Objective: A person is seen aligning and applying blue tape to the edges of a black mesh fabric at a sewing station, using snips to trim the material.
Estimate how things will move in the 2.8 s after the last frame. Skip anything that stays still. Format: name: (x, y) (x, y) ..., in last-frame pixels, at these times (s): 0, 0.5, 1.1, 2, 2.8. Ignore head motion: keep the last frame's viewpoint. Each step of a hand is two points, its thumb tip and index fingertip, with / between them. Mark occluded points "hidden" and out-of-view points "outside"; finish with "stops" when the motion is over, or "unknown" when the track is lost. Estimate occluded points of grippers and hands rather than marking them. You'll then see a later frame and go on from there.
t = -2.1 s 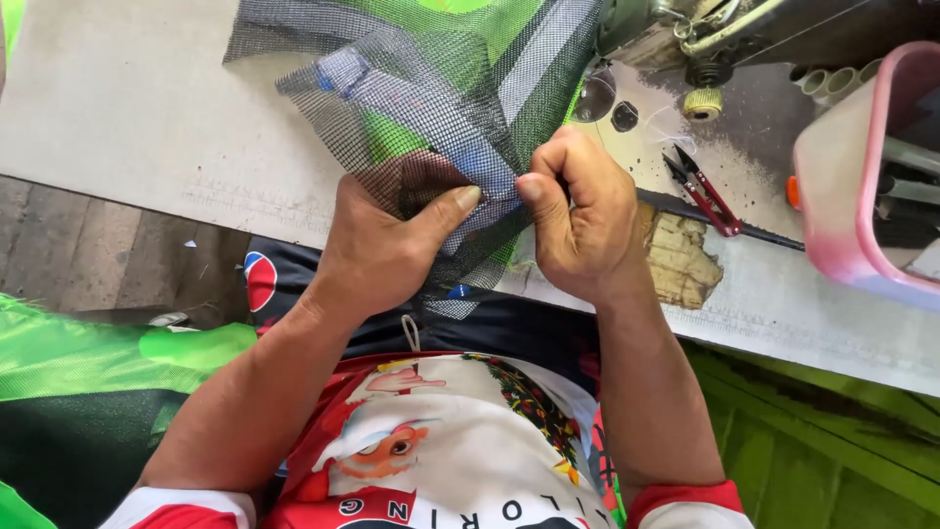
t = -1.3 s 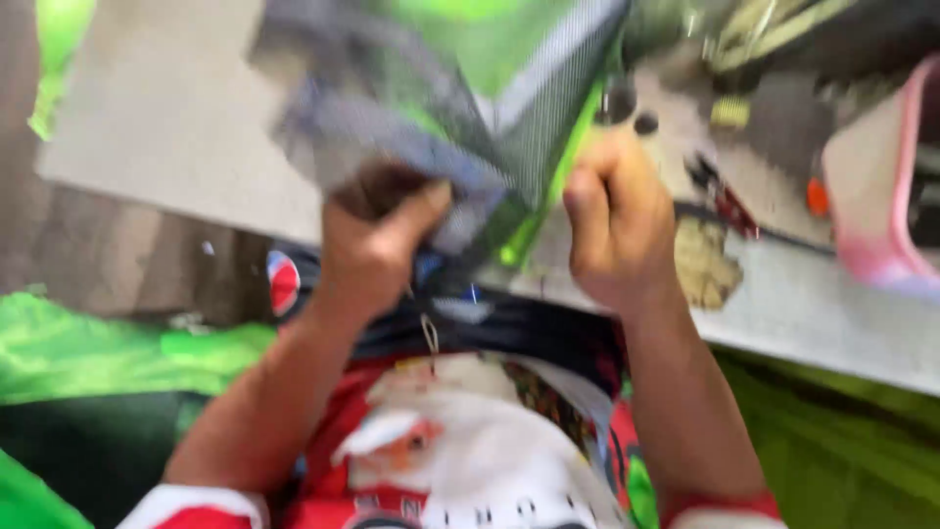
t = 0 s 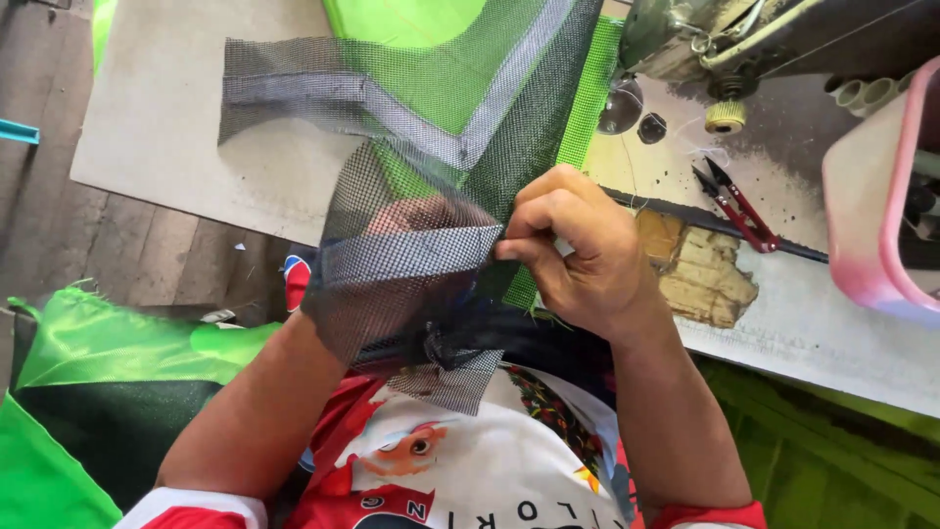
black mesh and green garment with blue tape: (448, 154) (442, 164) (420, 150) (321, 116) (437, 130)
left hand: (480, 232)/(486, 213) (469, 244)/(483, 231) (326, 195)/(396, 155) (317, 190)/(319, 191) (466, 207)/(467, 213)
right hand: (494, 242)/(512, 244) (482, 243)/(504, 247) (523, 233)/(503, 198) (299, 257)/(319, 103) (544, 164)/(537, 152)

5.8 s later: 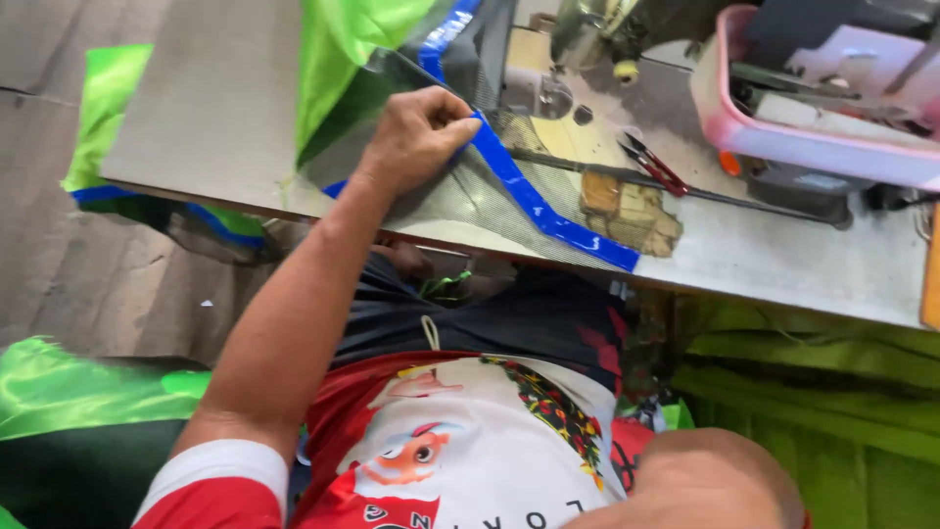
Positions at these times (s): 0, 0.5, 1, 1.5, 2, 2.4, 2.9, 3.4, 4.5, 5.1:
black mesh and green garment with blue tape: (419, 88) (432, 81) (455, 55) (475, 60) (480, 64) (483, 65) (486, 72) (477, 72) (460, 90) (455, 97)
red-handled thread snips: (654, 165) (634, 145) (601, 168) (544, 147) (544, 132) (546, 124) (548, 127) (572, 124) (551, 158) (554, 144)
left hand: (473, 124)/(470, 116) (476, 123)/(472, 124) (506, 101)/(510, 96) (515, 100)/(520, 96) (515, 105)/(520, 102) (524, 103)/(525, 102) (523, 104)/(523, 107) (523, 106)/(522, 107) (514, 141)/(522, 138) (506, 156)/(515, 158)

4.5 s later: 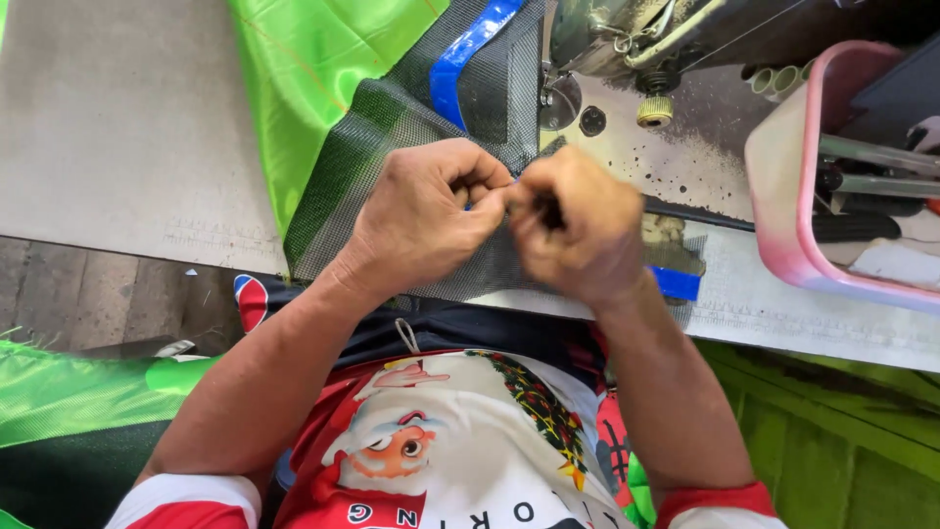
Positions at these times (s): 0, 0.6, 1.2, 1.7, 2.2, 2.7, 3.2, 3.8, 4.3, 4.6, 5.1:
black mesh and green garment with blue tape: (426, 125) (420, 132) (412, 138) (437, 137) (449, 103) (449, 106) (443, 112) stops
red-handled thread snips: (546, 210) (550, 193) (561, 184) (564, 215) (559, 201) (529, 184) (552, 173) (540, 181) stops
left hand: (498, 191)/(509, 189) (490, 205)/(501, 208) (480, 212)/(486, 216) (513, 209)/(513, 213) (502, 166)/(499, 168) (504, 169)/(500, 171) (512, 179)/(508, 179) (511, 169)/(516, 172) (513, 166)/(516, 178) (514, 164)/(519, 178) (511, 160)/(514, 171)
right hand: (519, 169)/(530, 188) (520, 172)/(526, 187) (507, 192)/(518, 199) (547, 224)/(539, 224) (553, 180)/(530, 185) (525, 186)/(513, 200) (548, 165)/(537, 180) (534, 187)/(527, 197) stops

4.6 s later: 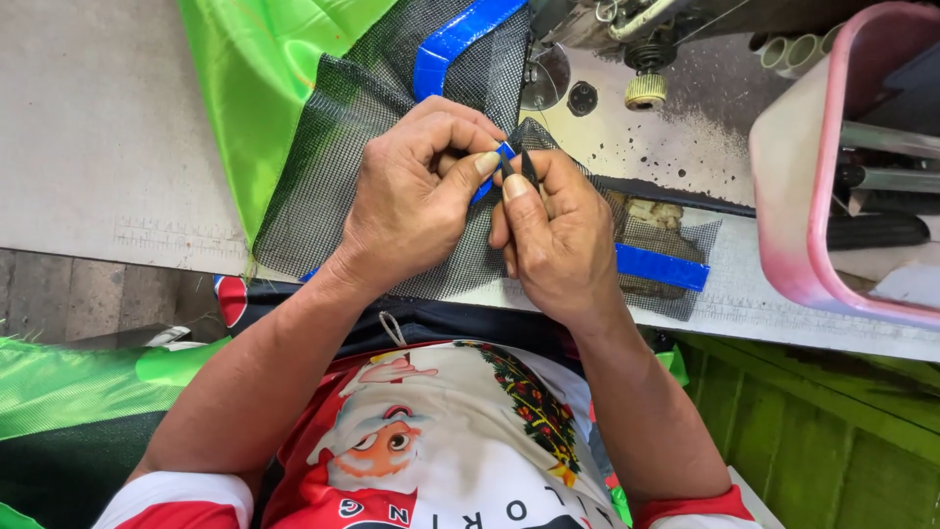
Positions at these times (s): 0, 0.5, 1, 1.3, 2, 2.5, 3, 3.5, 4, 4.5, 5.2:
black mesh and green garment with blue tape: (404, 97) (406, 94) (407, 95) (407, 93) (407, 89) (389, 88) (380, 76) (376, 95) (371, 132) (333, 132) (282, 83)
red-handled thread snips: (521, 176) (516, 172) (518, 169) (523, 168) (550, 143) (560, 171) (558, 198) (550, 216) (552, 211) (509, 209) (399, 42)
left hand: (489, 154)/(493, 170) (485, 150)/(488, 162) (488, 145)/(488, 159) (488, 151)/(490, 162) (492, 149)/(496, 160) (477, 157)/(481, 162) (458, 150)/(493, 132) (461, 166)/(470, 178) (499, 300)/(473, 212) (384, 265)/(400, 187) (246, 83)/(316, 105)
right hand: (509, 179)/(500, 188) (506, 174)/(503, 186) (509, 173)/(503, 184) (508, 172)/(502, 185) (536, 145)/(523, 158) (514, 179)/(519, 179) (504, 189)/(495, 186) (486, 202)/(502, 218) (493, 213)/(486, 204) (428, 238)/(449, 173) (333, 52)/(409, 78)

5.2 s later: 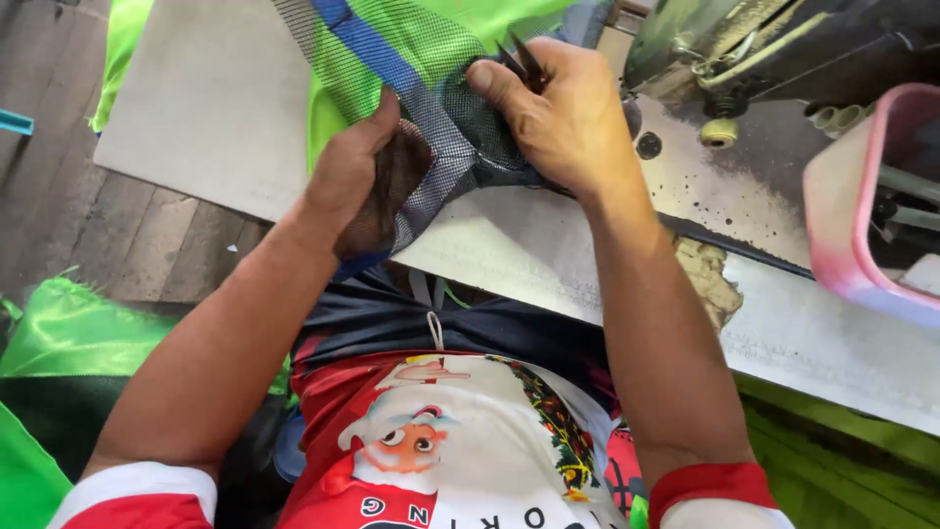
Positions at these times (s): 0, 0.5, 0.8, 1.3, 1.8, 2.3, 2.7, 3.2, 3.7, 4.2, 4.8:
black mesh and green garment with blue tape: (426, 88) (504, 81) (521, 41) (521, 37) (526, 38) (531, 39) (534, 39) (537, 40) (539, 42) (543, 44) (518, 54)
red-handled thread snips: (529, 71) (628, 132) (614, 152) (601, 126) (597, 129) (601, 127) (602, 125) (603, 121) (604, 122) (608, 126) (631, 179)
left hand: (395, 86)/(438, 112) (530, 148)/(500, 140) (556, 99)/(499, 103) (565, 89)/(536, 101) (572, 83)/(535, 99) (574, 83)/(545, 95) (575, 82)/(554, 96) (575, 83)/(555, 97) (584, 84)/(560, 104) (590, 91)/(575, 105) (549, 104)/(536, 100)
right hand: (477, 70)/(529, 98) (580, 133)/(600, 110) (599, 138)/(592, 109) (595, 128)/(586, 123) (589, 133)/(584, 128) (595, 130)/(589, 123) (598, 128)/(589, 122) (599, 122)/(587, 119) (599, 123)/(588, 124) (604, 129)/(592, 132) (577, 154)/(611, 116)

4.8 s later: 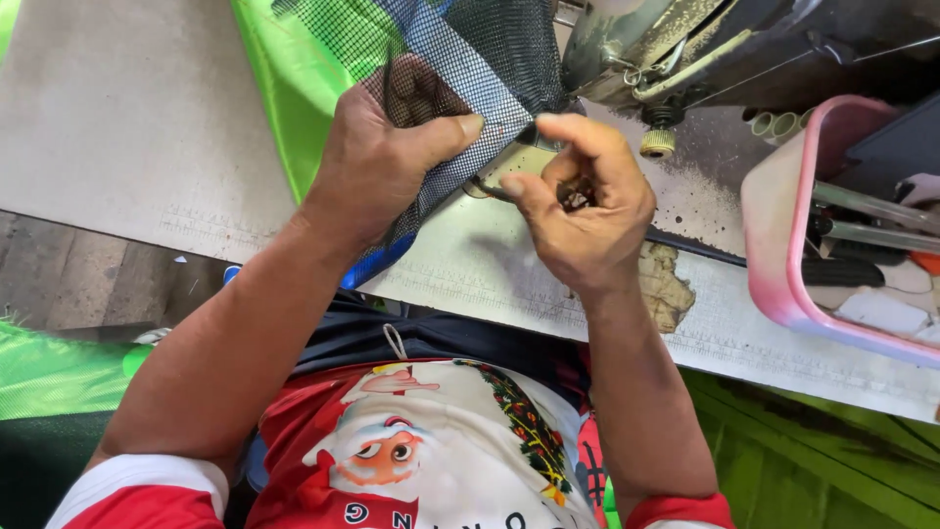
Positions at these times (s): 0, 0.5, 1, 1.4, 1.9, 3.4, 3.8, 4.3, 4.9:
black mesh and green garment with blue tape: (441, 66) (419, 79) (410, 88) (370, 79) (416, 95) (453, 71) stops
red-handled thread snips: (573, 194) (540, 202) (497, 244) (571, 241) (543, 203) (547, 186) (548, 178) (548, 180) (556, 183)
left hand: (480, 119)/(465, 114) (477, 145)/(457, 152) (464, 144)/(444, 152) (397, 128)/(365, 127) (458, 152)/(442, 167) (513, 121)/(493, 131) (514, 123)/(491, 126) (513, 127)/(486, 137) (513, 130)/(492, 134)
right hand: (515, 170)/(548, 128) (501, 171)/(508, 191) (484, 190)/(484, 202) (546, 214)/(544, 229) (519, 194)/(509, 203) (537, 178)/(517, 184) (540, 173)/(519, 184) (539, 179)/(517, 186) (540, 183)/(524, 188)

